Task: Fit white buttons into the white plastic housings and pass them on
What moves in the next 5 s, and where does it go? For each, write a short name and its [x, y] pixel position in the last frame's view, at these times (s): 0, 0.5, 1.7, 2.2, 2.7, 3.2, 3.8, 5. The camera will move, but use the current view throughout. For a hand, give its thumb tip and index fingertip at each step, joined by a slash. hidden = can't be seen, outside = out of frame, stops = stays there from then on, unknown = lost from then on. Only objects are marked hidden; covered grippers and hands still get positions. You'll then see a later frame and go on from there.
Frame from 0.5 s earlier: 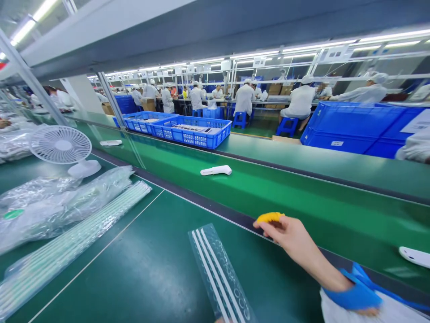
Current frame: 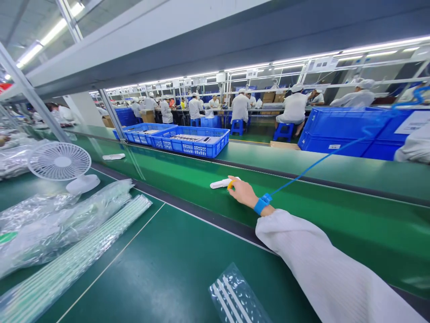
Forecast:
white plastic housing: [224, 183] [238, 193] outside outside outside outside [276, 212] [369, 258]
clear plastic sheet with white strips: [236, 299] [236, 299] [236, 299] [236, 299] [236, 299] [236, 299] outside [246, 310]
right hand: [226, 187]/[226, 184] [247, 198]/[245, 202] outside outside outside/[318, 297] outside/[314, 292] [293, 219]/[289, 213] [258, 290]/[271, 282]

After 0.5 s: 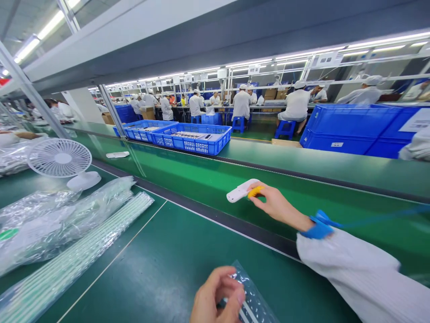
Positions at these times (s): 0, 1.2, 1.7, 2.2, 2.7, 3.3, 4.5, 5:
white plastic housing: [243, 190] outside outside outside outside [280, 210] [390, 261] [390, 261]
clear plastic sheet with white strips: [251, 302] [251, 302] [251, 302] [251, 302] [251, 302] outside [252, 310] [242, 305]
right hand: [250, 196]/[249, 200] outside outside outside/[325, 297] outside/[321, 292] [297, 217]/[292, 211] [264, 289]/[276, 281] [266, 284]/[262, 286]

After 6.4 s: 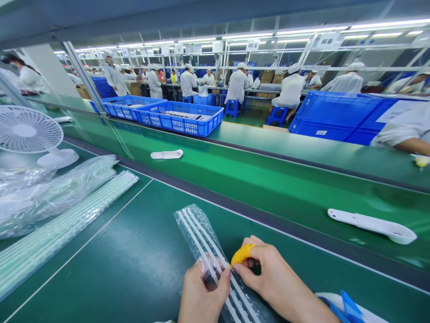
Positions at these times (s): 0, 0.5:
clear plastic sheet with white strips: [215, 263] [208, 269]
left hand: [228, 266]/[231, 272] [224, 271]/[223, 288]
right hand: [238, 262]/[236, 276] [244, 245]/[239, 250]

